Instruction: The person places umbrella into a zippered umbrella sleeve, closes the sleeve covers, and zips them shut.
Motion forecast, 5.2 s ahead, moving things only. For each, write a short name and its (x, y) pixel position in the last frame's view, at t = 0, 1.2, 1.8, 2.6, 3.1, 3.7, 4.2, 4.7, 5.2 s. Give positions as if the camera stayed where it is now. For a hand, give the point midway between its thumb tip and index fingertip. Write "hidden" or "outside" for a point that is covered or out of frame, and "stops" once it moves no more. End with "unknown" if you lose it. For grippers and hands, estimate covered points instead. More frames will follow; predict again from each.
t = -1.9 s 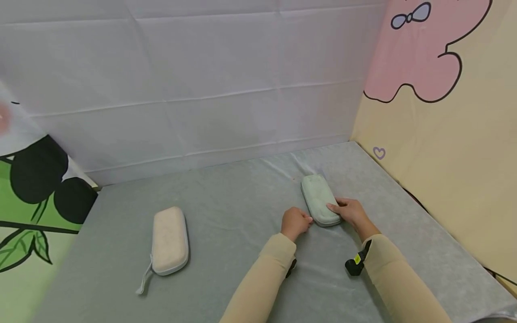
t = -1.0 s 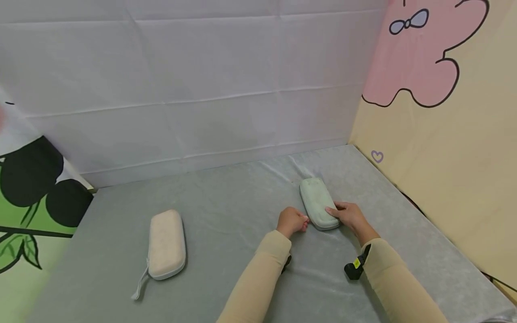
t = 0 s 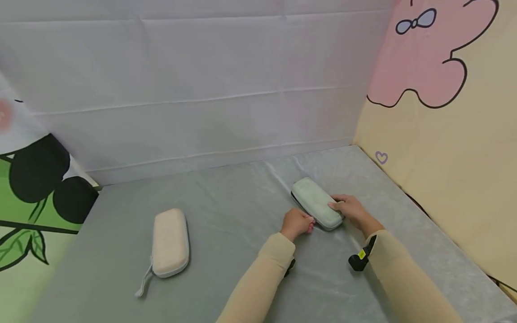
mint green zippered umbrella case: (317, 203) (307, 208) stops
left hand: (307, 222) (309, 227) (307, 229) (299, 226) (292, 222) (283, 218) (278, 213) (274, 211) (271, 208)
right hand: (320, 200) (311, 203) (311, 203) (311, 204) (311, 204) (310, 205) (310, 203) (310, 204) (316, 207)

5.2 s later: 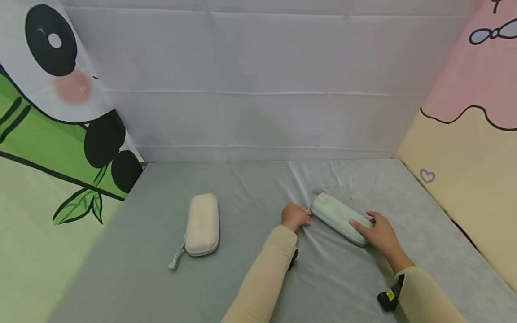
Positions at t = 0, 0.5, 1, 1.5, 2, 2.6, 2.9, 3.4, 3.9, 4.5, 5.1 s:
mint green zippered umbrella case: (342, 218) (340, 214) (327, 211) (324, 211) stops
left hand: (303, 211) (301, 214) (298, 226) (297, 226) (297, 224) (295, 222) (293, 222) (290, 220) (289, 218) (287, 214) (287, 212)

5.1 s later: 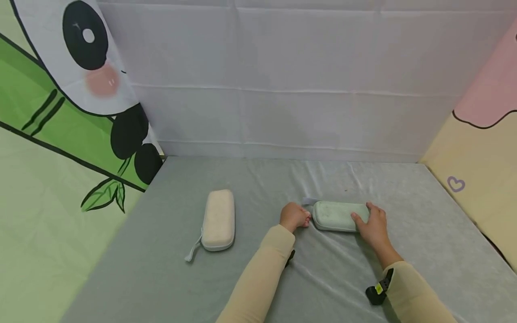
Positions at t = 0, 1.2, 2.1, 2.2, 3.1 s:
left hand: (303, 215) (304, 202) (307, 197) (307, 196) (310, 194)

